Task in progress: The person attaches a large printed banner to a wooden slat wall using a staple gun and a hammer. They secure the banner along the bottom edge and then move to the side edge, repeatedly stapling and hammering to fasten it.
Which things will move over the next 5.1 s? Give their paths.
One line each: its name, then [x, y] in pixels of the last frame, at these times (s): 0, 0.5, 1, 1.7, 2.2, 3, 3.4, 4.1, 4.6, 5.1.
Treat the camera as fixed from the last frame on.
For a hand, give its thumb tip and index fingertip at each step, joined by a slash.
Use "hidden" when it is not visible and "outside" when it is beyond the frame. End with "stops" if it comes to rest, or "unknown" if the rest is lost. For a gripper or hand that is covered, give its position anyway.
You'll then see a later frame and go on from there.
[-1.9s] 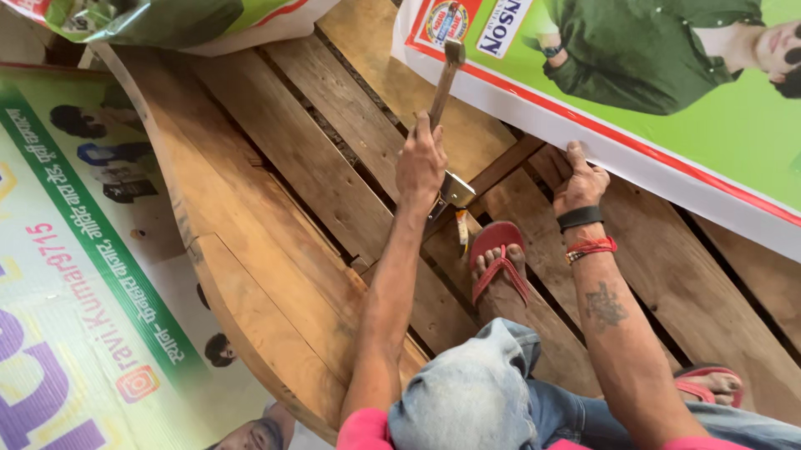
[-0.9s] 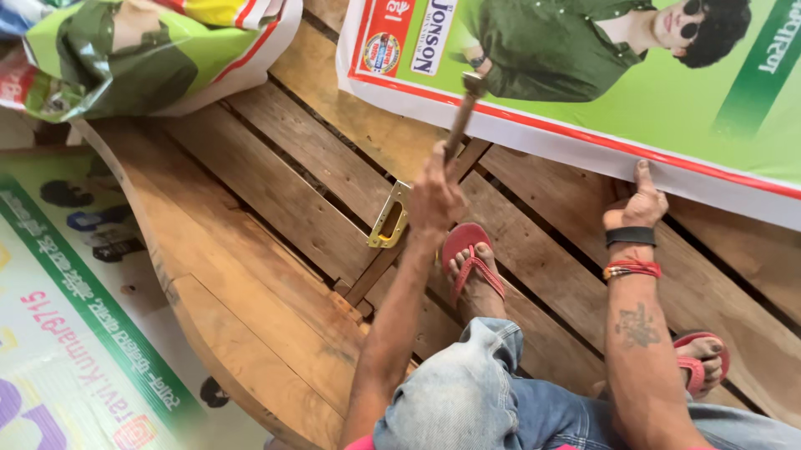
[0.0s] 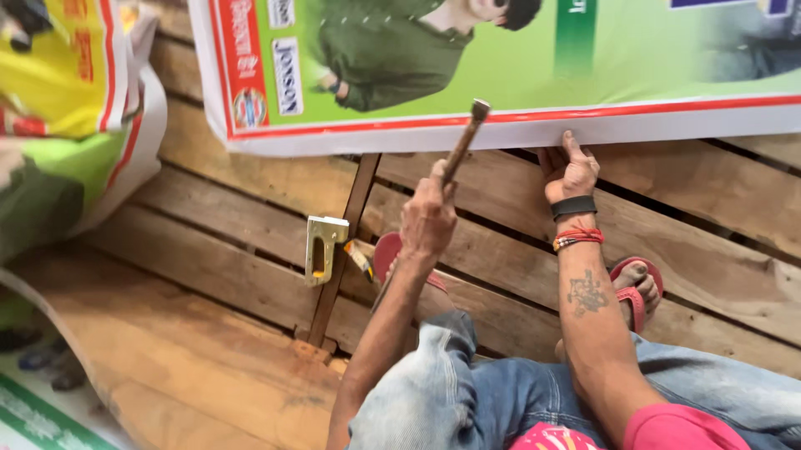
wooden-handled hammer: [456, 157] [517, 163] [458, 259] stops
metal staple gun with yellow grip: [324, 247] [324, 247] [324, 247] [324, 247] [324, 247] [324, 247] [324, 247] [318, 248] [325, 241] [453, 149]
large framed printed banner with red border: [513, 63] [508, 47] [517, 35] outside [482, 1] [470, 63] [470, 64] [458, 78] stops
left hand: [454, 186]/[441, 160] [491, 186]/[488, 164] [428, 204]/[426, 199] [333, 99]/[331, 94] [472, 99]/[474, 101] [470, 123]/[469, 142] [475, 132]/[470, 149] [365, 252]/[307, 246] [332, 252]/[328, 248] [440, 176]/[431, 173]
right hand: [568, 133]/[570, 134] [685, 121]/[682, 130] [772, 91]/[761, 100] [657, 107]/[648, 132] [575, 121]/[575, 134] [550, 154]/[557, 167] [494, 145]/[504, 151] [484, 147]/[495, 172] [478, 142]/[486, 166] [476, 143]/[482, 164]

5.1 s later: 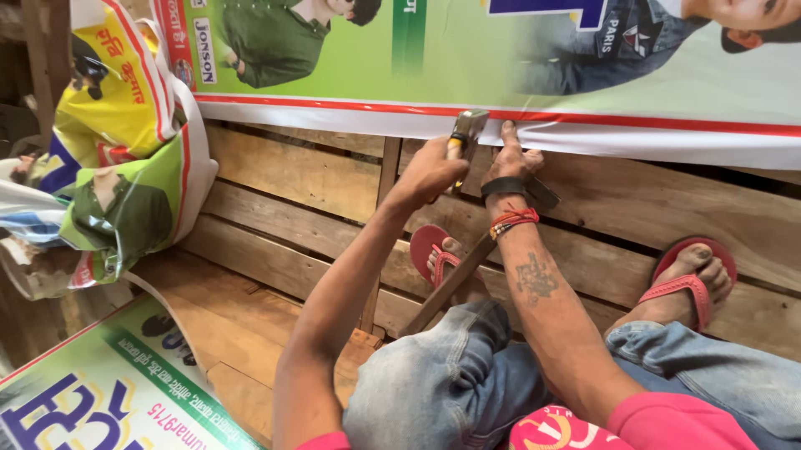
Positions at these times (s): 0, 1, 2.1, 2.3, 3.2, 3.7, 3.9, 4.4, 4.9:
wooden-handled hammer: [462, 271] [462, 271] [462, 271] [462, 271] [462, 271] [462, 271] [462, 271] [462, 271] [500, 225]
metal staple gun with yellow grip: [464, 140] [462, 159] [523, 149] [522, 150] [406, 178] [401, 188] stops
large framed printed banner with red border: [476, 56] [475, 42] [478, 44] [478, 48] [475, 45] [489, 47] [491, 42] [488, 42] [484, 54]
left hand: [461, 167]/[454, 164] [467, 183]/[459, 159] [517, 180]/[509, 183] [526, 180]/[511, 177] [419, 205]/[396, 185] [555, 115]/[561, 108] [562, 102]/[558, 103] [573, 102]/[584, 94] [512, 241]/[504, 215]
right hand: [510, 120]/[520, 142] [495, 123]/[503, 142] [564, 141]/[576, 178] [560, 148]/[570, 183] [623, 136]/[638, 131] [676, 121]/[669, 127] [678, 118]/[668, 125] [679, 121]/[664, 137] [670, 125]/[673, 132]

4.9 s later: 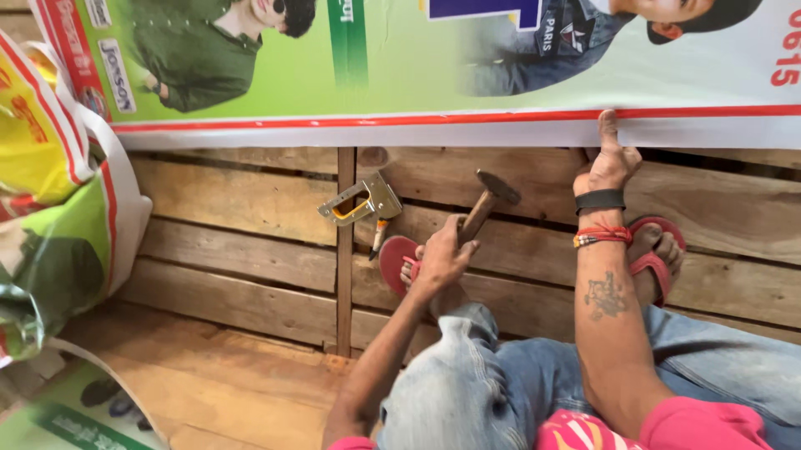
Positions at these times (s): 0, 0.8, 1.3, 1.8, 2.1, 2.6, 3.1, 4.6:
wooden-handled hammer: [471, 228] [482, 157] [479, 150] [425, 171] [436, 215] [438, 249] stops
large framed printed banner with red border: [425, 56] [426, 53] [423, 45] [426, 54] [430, 7] outside outside [352, 29]
left hand: [480, 240]/[468, 215] [467, 195]/[456, 152] [464, 192]/[455, 152] [429, 202]/[409, 169] [441, 239]/[429, 206] [450, 112]/[426, 114] [394, 90]/[365, 79] [398, 232]/[356, 203]
right hand: [609, 111]/[611, 117] [607, 108]/[602, 115] [604, 106]/[601, 115] [623, 105]/[622, 113] outside/[796, 80] outside [767, 70]/[766, 65] [508, 105]/[522, 135]

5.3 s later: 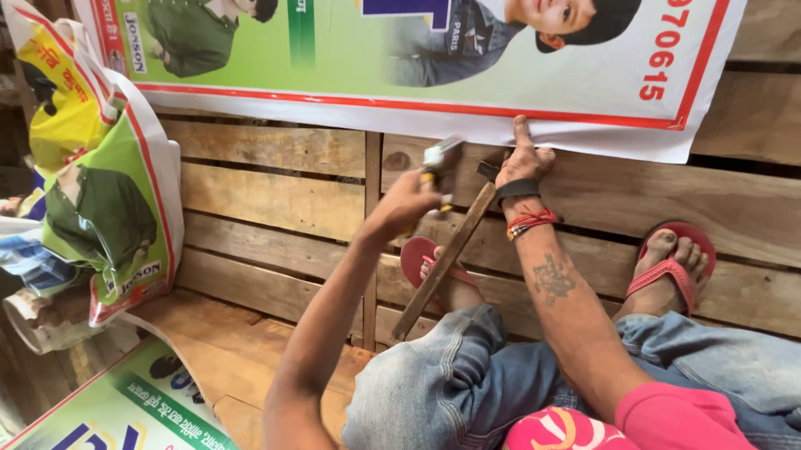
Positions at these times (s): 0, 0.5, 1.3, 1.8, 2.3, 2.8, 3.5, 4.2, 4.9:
metal staple gun with yellow grip: [437, 171] [480, 141] [481, 148] [516, 148] [551, 148] [547, 150] [425, 178] [511, 186] [531, 156]
large framed printed banner with red border: [388, 50] [389, 33] [387, 30] [396, 26] [395, 16] [395, 23] [389, 25] [389, 30] [394, 19]
left hand: [441, 200]/[440, 193] [481, 166]/[476, 170] [486, 170]/[476, 169] [506, 188]/[504, 183] [544, 180]/[529, 178] [546, 182]/[531, 173] [434, 208]/[424, 199] [524, 215]/[513, 201] [520, 202]/[522, 183]
right hand: [522, 111]/[534, 148] [516, 116]/[522, 143] [509, 126]/[505, 146] [572, 129]/[569, 145] [568, 138]/[554, 158] [561, 146]/[544, 160] [573, 133]/[575, 132] [576, 130]/[576, 133] [574, 131]/[566, 161]

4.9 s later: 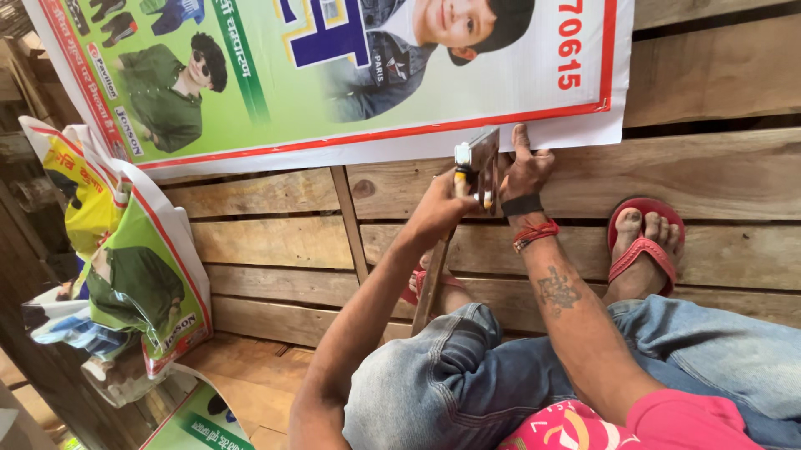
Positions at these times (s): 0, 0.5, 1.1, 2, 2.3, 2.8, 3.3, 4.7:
wooden-handled hammer: [433, 269] [433, 269] [433, 269] [433, 269] [433, 269] [425, 242] [444, 196] [402, 201]
metal staple gun with yellow grip: [474, 162] [491, 150] [495, 153] [424, 183] [371, 204] stops
large framed printed banner with red border: [325, 63] [330, 70] [325, 70] [324, 61] [325, 78] [327, 84] [322, 72] [312, 23]
left hand: [478, 205]/[479, 186] [498, 180]/[492, 170] [499, 184]/[480, 176] [435, 213]/[432, 189] [399, 224]/[361, 205] [453, 247]/[436, 223] [466, 226]/[456, 202] [431, 214]/[427, 211]
right hand: [524, 121]/[524, 152] [518, 128]/[514, 146] [519, 139]/[509, 164] [520, 135]/[522, 137] [529, 124]/[532, 124] [545, 111]/[553, 115] [533, 121]/[545, 119] [574, 102]/[577, 111]

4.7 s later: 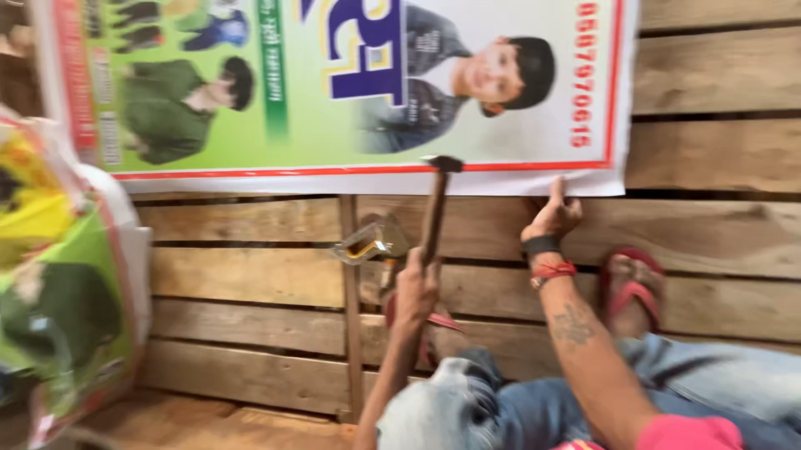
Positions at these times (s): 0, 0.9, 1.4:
large framed printed banner with red border: [344, 75] [368, 68] [377, 91]
left hand: [435, 258]/[429, 255] [442, 172]/[453, 168] [432, 203]/[442, 202]
right hand: [564, 175]/[563, 183] [617, 65]/[622, 75] outside

